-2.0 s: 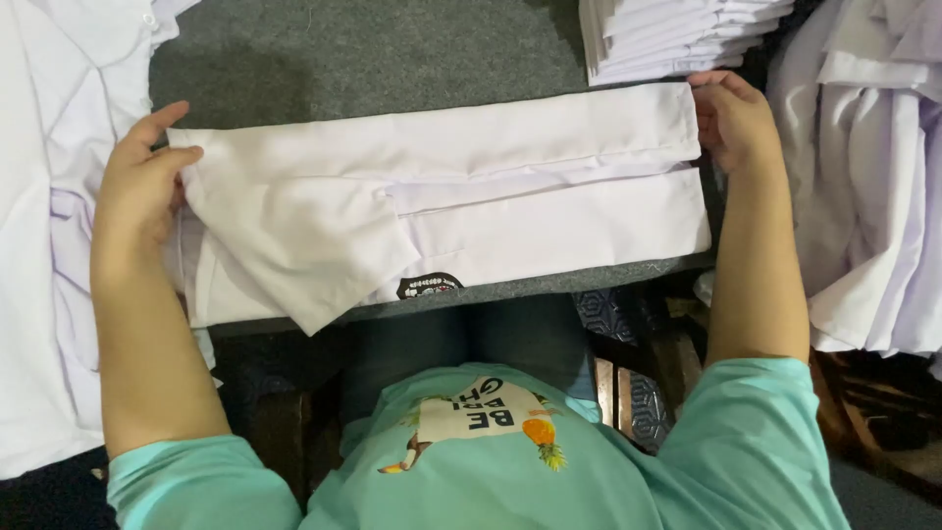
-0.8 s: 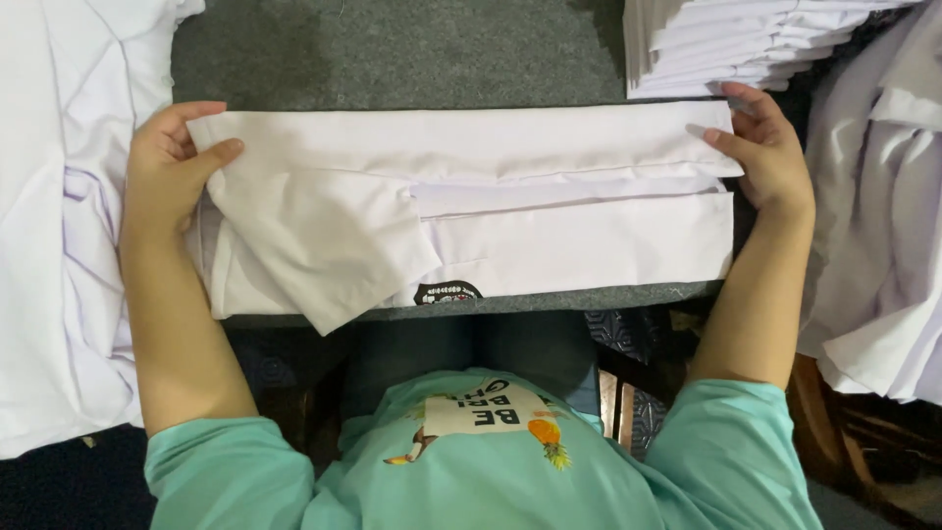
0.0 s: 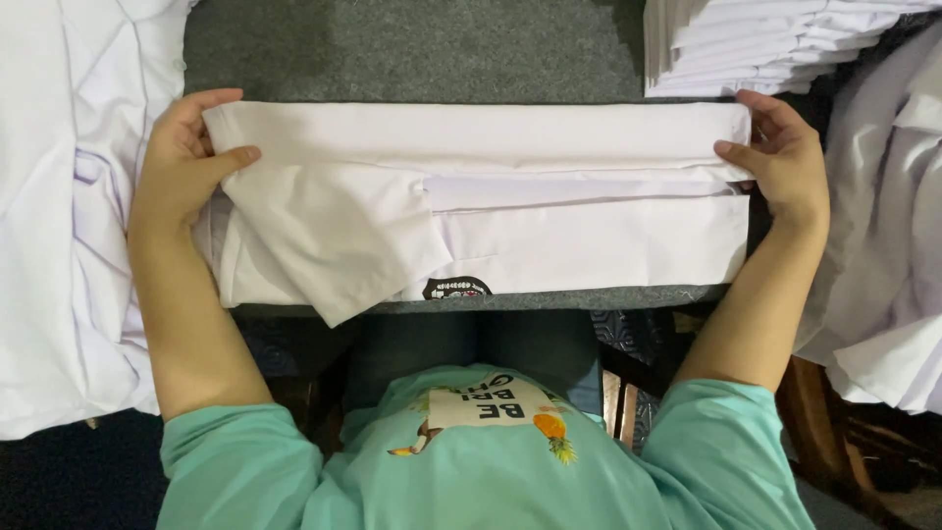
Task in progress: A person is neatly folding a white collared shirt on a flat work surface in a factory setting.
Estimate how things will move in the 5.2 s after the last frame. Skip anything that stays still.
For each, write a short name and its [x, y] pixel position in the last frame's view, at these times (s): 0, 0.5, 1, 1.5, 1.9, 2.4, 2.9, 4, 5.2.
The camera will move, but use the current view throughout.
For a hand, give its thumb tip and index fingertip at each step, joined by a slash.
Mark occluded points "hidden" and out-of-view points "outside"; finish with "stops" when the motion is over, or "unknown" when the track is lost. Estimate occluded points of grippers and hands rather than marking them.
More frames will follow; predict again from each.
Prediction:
left hand: [257, 153]/[238, 97] [213, 114]/[196, 98] [172, 100]/[178, 89] [209, 111]/[205, 93] [197, 110]/[195, 92] [305, 290]/[332, 245] [311, 281]/[318, 288] [227, 128]/[225, 88] [253, 149]/[222, 97]
right hand: [719, 148]/[737, 100] [732, 135]/[745, 111] [745, 118]/[756, 105] [748, 118]/[757, 106] [749, 114]/[765, 106] [750, 116]/[753, 110] [743, 117]/[760, 101] [727, 119]/[743, 86] [725, 125]/[756, 98]

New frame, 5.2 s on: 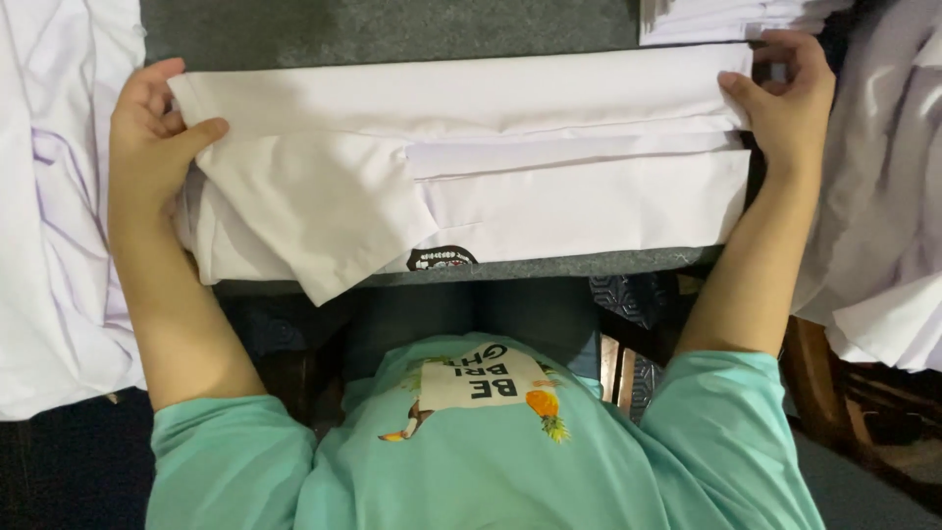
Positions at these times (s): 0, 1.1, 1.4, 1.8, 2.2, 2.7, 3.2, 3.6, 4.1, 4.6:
left hand: [222, 123]/[183, 68] [231, 251]/[206, 250] [206, 225]/[208, 260] [202, 221]/[203, 264] [180, 215]/[169, 219] [648, 264]/[682, 210] [690, 286]/[698, 249] [695, 282]/[717, 235] [686, 242]/[688, 207] [659, 222]/[651, 144]
right hand: [726, 75]/[760, 43] [724, 232]/[737, 226] [748, 220]/[761, 226] [735, 238]/[741, 236] [746, 212]/[741, 235] [722, 213]/[735, 227] [741, 205]/[762, 191] [639, 237]/[651, 197] [736, 204]/[768, 171] [735, 128]/[740, 131]

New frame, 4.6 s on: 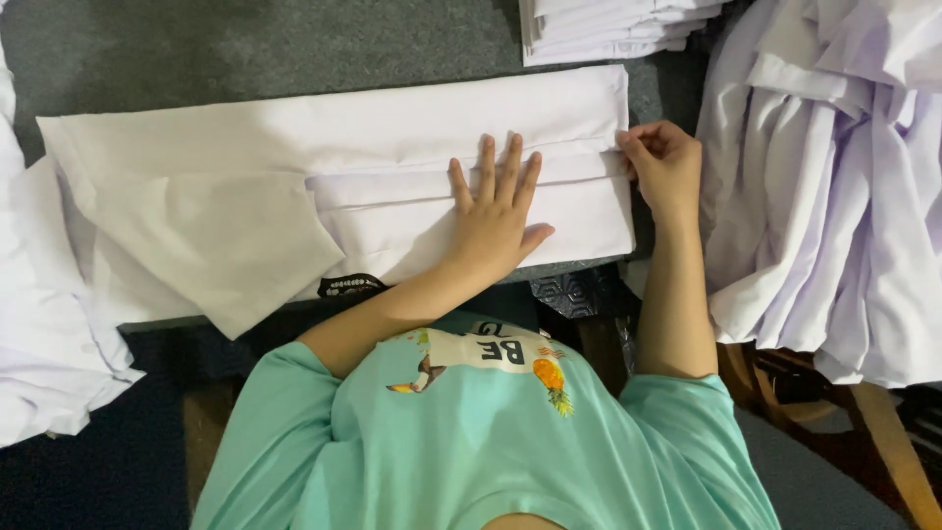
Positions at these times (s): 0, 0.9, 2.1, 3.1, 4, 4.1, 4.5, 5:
white collared shirt with black badge: [353, 194] [348, 188] [345, 190] [348, 189] [338, 188] [338, 188] [338, 196] [324, 202]
left hand: [552, 227]/[538, 156] [282, 120]/[220, 74] [489, 191]/[483, 140] [582, 206]/[592, 141] [360, 164]/[357, 122] [236, 169]/[219, 137] [157, 248]/[77, 215] [127, 241]/[54, 189]
right hand: [621, 133]/[626, 136] [528, 127]/[567, 70] [569, 130]/[604, 75] [597, 112]/[603, 72] [633, 97]/[652, 68] [636, 93]/[656, 63] [430, 175]/[416, 134] [317, 301]/[281, 250]

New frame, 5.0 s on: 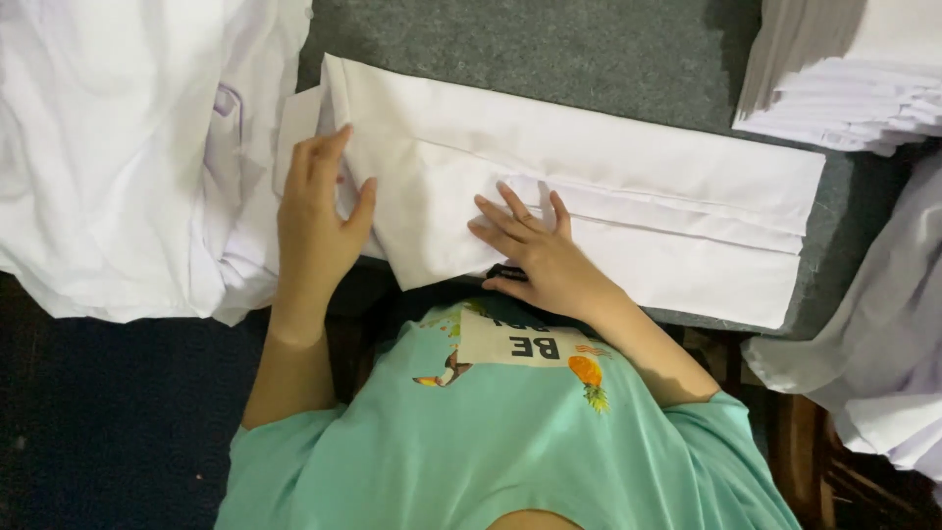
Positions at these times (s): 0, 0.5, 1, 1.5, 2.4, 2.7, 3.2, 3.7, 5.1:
left hand: [371, 185]/[349, 128] [456, 226]/[466, 178] [490, 230]/[496, 187] [400, 215]/[432, 200] [386, 226]/[405, 219] [394, 191]/[393, 187] [371, 155]/[373, 167] [386, 166]/[407, 159] [465, 193]/[454, 136]
right hand: [488, 286]/[475, 231] [485, 291]/[478, 237] [533, 207]/[535, 201] [612, 113]/[601, 116] [516, 229]/[498, 216] [511, 178]/[507, 162] [509, 160]/[517, 139] [488, 179]/[502, 172] [445, 216]/[465, 155]

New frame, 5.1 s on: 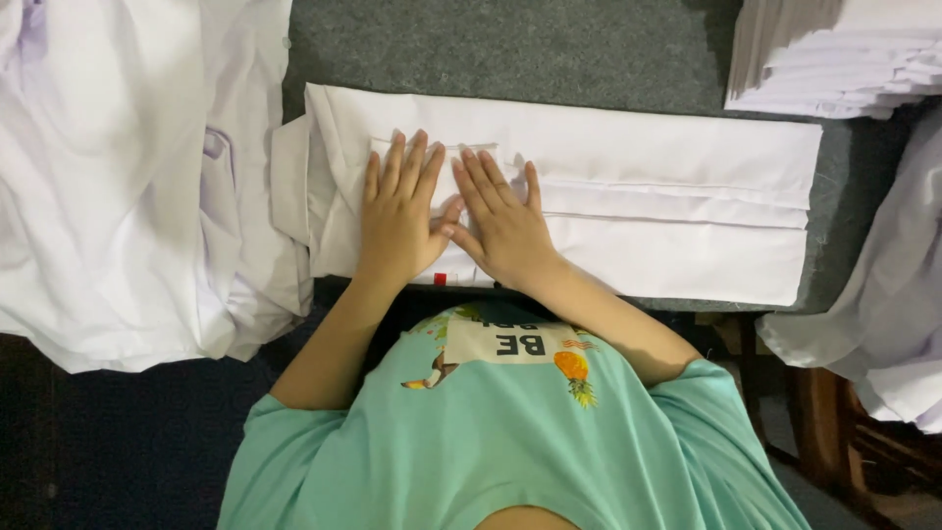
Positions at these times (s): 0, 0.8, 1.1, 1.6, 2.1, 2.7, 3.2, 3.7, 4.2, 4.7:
white collared shirt with black badge: [542, 197] [535, 198] [534, 195] [531, 194] [528, 195] [537, 190] [529, 187] [528, 180] [537, 185] [532, 190]
left hand: [460, 204]/[442, 148] [452, 163]/[417, 117] [452, 159]/[416, 113] [434, 126]/[389, 79] [383, 109]/[364, 86] [323, 75]/[311, 80] [273, 61]/[280, 54] [305, 67]/[299, 89] [298, 65]/[302, 69] [476, 201]/[471, 171]
right hand: [442, 230]/[456, 166] [675, 162]/[697, 132] [786, 165]/[816, 141] [758, 151]/[787, 117] [843, 144]/[845, 133] [817, 125]/[832, 134] [817, 118]/[813, 126] [815, 105]/[816, 133] [825, 131]/[845, 135] [790, 194]/[804, 203]

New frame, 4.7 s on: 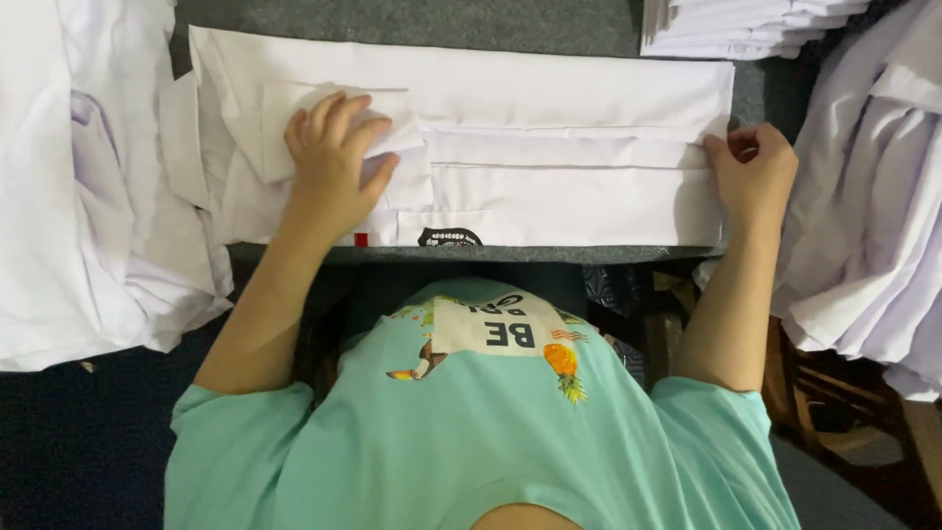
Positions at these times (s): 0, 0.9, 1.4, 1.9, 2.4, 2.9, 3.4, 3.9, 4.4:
white collared shirt with black badge: [459, 150] [449, 150] [448, 148] [449, 151] [446, 153] [450, 149] [450, 149] [442, 151] [437, 152]
left hand: [395, 161]/[387, 129] [486, 135]/[490, 136] [593, 155]/[605, 110] [692, 174]/[710, 124] [692, 187]/[712, 129] [673, 126]/[695, 103] [670, 131]/[668, 76] [655, 151]/[645, 150] [576, 173]/[580, 171]
right hand: [712, 139]/[726, 147] [720, 138]/[725, 150] [732, 108]/[726, 129] [734, 68]/[730, 101] [725, 74]/[725, 83] [766, 65]/[766, 54] [685, 106]/[705, 67] [716, 158]/[717, 143] [707, 176]/[714, 166]

